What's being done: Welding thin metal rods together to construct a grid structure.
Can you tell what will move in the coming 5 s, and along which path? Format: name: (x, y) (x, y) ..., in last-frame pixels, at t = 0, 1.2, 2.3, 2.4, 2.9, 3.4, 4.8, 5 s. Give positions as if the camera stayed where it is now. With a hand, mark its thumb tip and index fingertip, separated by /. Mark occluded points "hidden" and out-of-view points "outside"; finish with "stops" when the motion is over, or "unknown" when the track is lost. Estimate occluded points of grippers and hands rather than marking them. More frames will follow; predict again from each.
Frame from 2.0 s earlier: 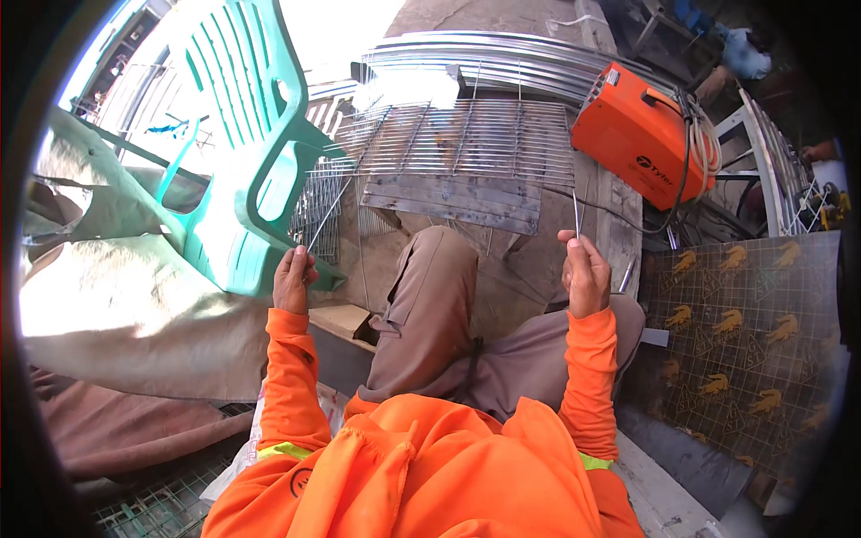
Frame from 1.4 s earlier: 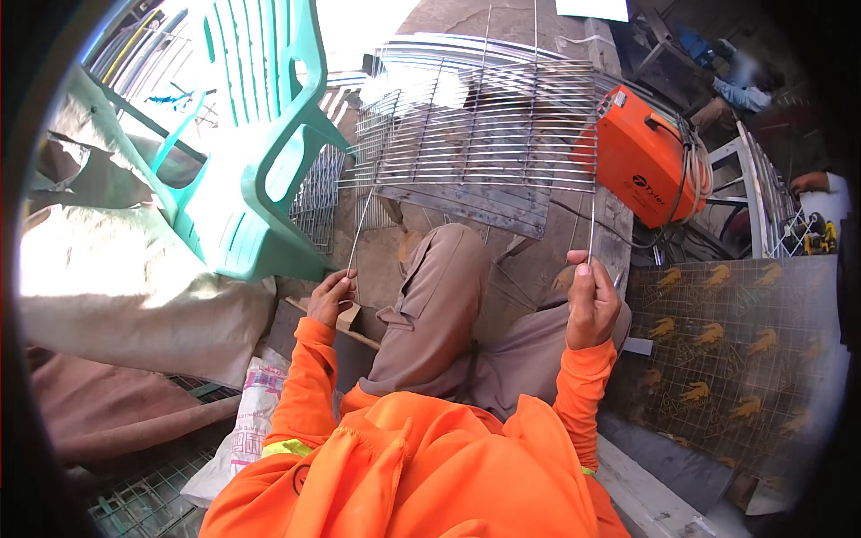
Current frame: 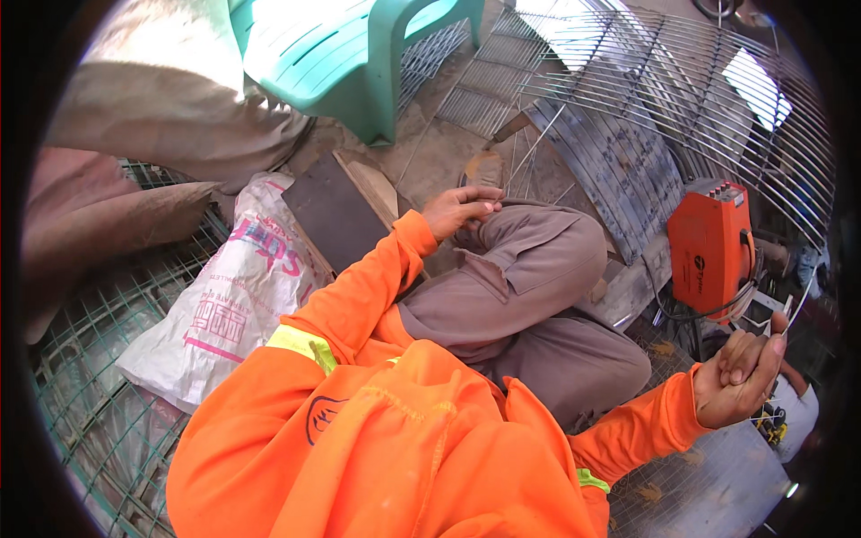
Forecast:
large welded metal rod grid: (686, 94) (704, 117) (790, 263) (789, 262) (793, 278) (807, 288) (820, 218) (825, 159)
smaller welded metal rod grid: (491, 78) (492, 73) (574, 61) (584, 67) (609, 112) (614, 113) (629, 108) (629, 108)
left hand: (491, 204)/(498, 195) (457, 120)/(464, 129) (570, 112)/(555, 109) (574, 118)/(561, 114) (566, 166)/(557, 157) (586, 152)/(574, 161) (608, 210)/(611, 204) (587, 165)/(592, 161)
right hand: (779, 343)/(775, 309) (811, 372)/(813, 341) (745, 469)/(756, 444) (741, 469)/(751, 445) (732, 477)/(743, 453) (732, 501)/(747, 475) (745, 510)/(770, 473) (789, 478)/(813, 428)

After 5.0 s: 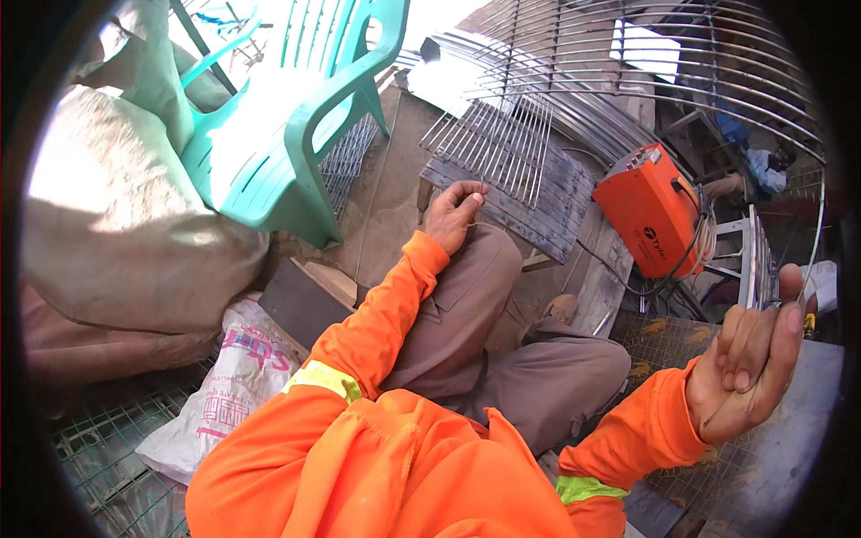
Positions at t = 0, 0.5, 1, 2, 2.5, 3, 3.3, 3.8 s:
large welded metal rod grid: (639, 51) (464, 44) (427, 101) (402, 91) (406, 93) (412, 98) (434, 98) (394, 92)
left hand: (482, 198)/(488, 194) (379, 222)/(384, 217) (385, 239)/(385, 237) (352, 300)/(352, 293) stops
right hand: (799, 322)/(788, 261) (603, 60)/(582, 58) (438, 106)/(426, 109) (372, 137)/(359, 143) (365, 137)/(361, 137) (370, 139)/(368, 133) (388, 137)/(388, 126) (357, 142)/(359, 140)

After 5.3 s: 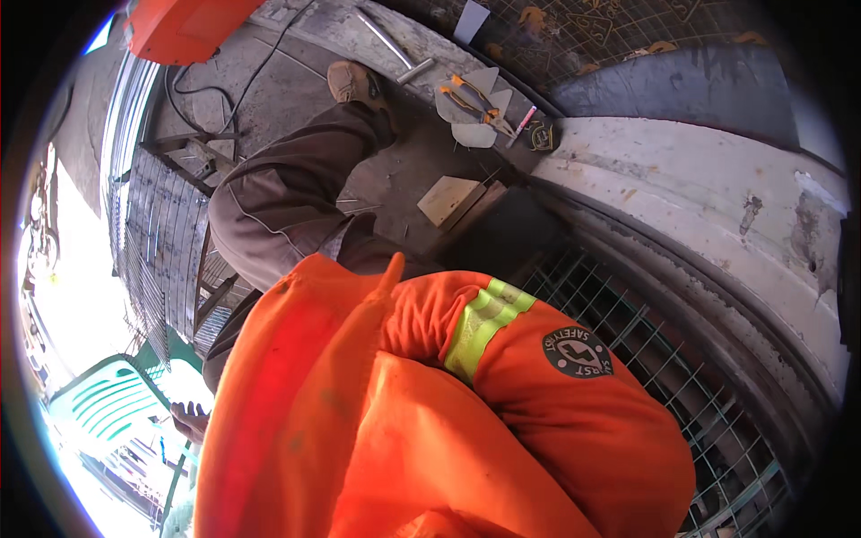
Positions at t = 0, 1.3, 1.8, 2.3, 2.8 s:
left hand: (195, 416)/(191, 410) (189, 390)/(198, 390) (180, 326)/(186, 319) (171, 330)/(184, 289) (152, 321)/(160, 299)
right hand: (295, 335)/(288, 323) (295, 369)/(288, 357) (287, 316)/(286, 303) (280, 297)/(283, 281) (283, 300)/(284, 284)

